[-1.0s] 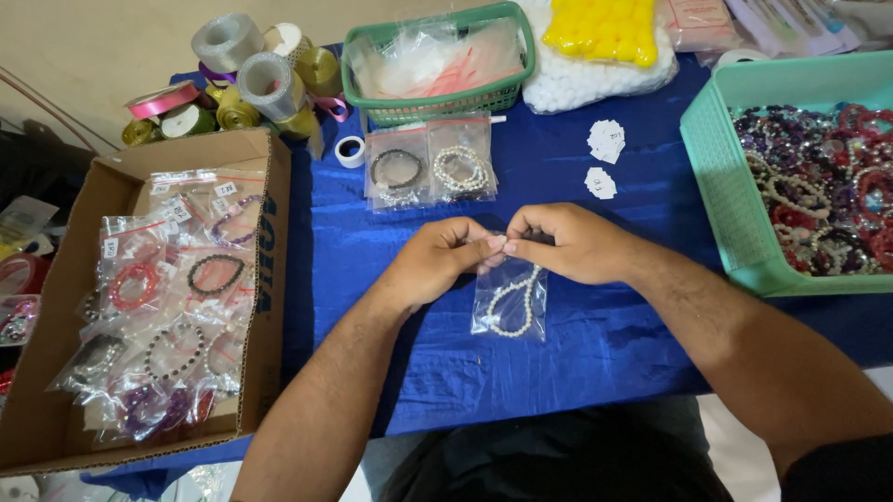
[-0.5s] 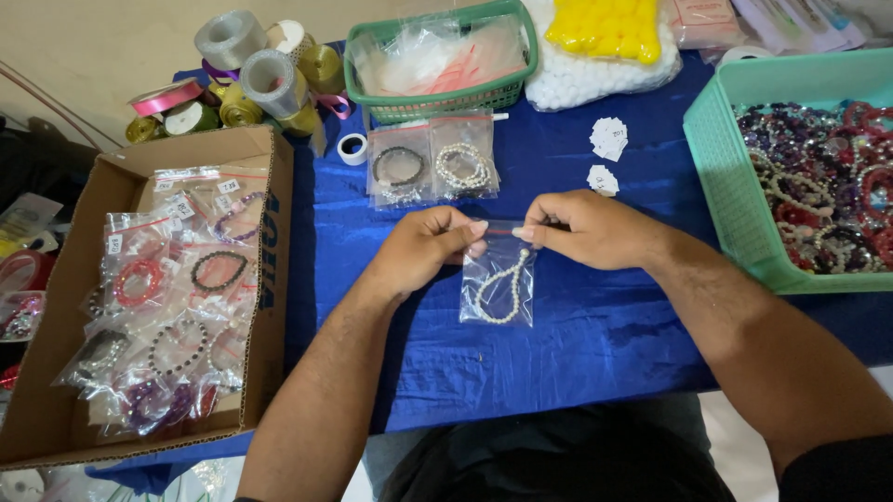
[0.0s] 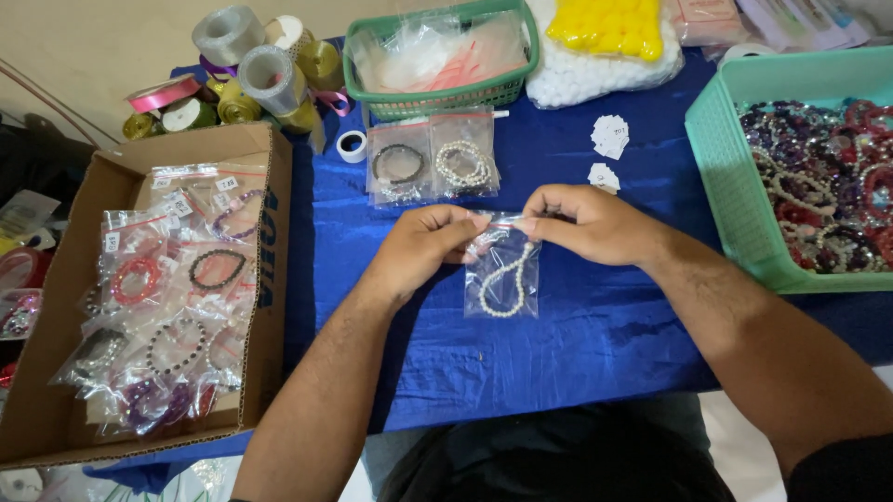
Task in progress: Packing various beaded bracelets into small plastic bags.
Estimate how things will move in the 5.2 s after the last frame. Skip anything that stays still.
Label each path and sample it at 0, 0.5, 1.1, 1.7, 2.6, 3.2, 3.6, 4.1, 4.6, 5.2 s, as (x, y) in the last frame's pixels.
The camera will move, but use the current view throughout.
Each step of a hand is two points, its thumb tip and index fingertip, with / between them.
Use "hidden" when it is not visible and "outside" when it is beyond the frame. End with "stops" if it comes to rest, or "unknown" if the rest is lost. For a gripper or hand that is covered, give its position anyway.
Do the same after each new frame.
clear zip bag with white pearl bracelet: (504, 269) (500, 280) (512, 277) (509, 282) (511, 279) (510, 279) (504, 249) (492, 213) (474, 163) (466, 153)
left hand: (479, 222)/(485, 232) (488, 234)/(495, 232) (487, 231)/(495, 240) (487, 232)/(493, 241) (464, 185)/(453, 157) (470, 192)/(455, 158) (475, 198)/(452, 160) (478, 208)/(461, 164) (456, 175)/(434, 148) (454, 187)/(438, 155)
right hand: (527, 228)/(524, 232) (519, 237)/(523, 239) (518, 235)/(524, 237) (515, 239)/(520, 236) (513, 242)/(520, 235) (511, 239)/(518, 230) (524, 209)/(519, 207) (535, 190)/(527, 159) (511, 186)/(508, 175) (484, 167)/(484, 149)

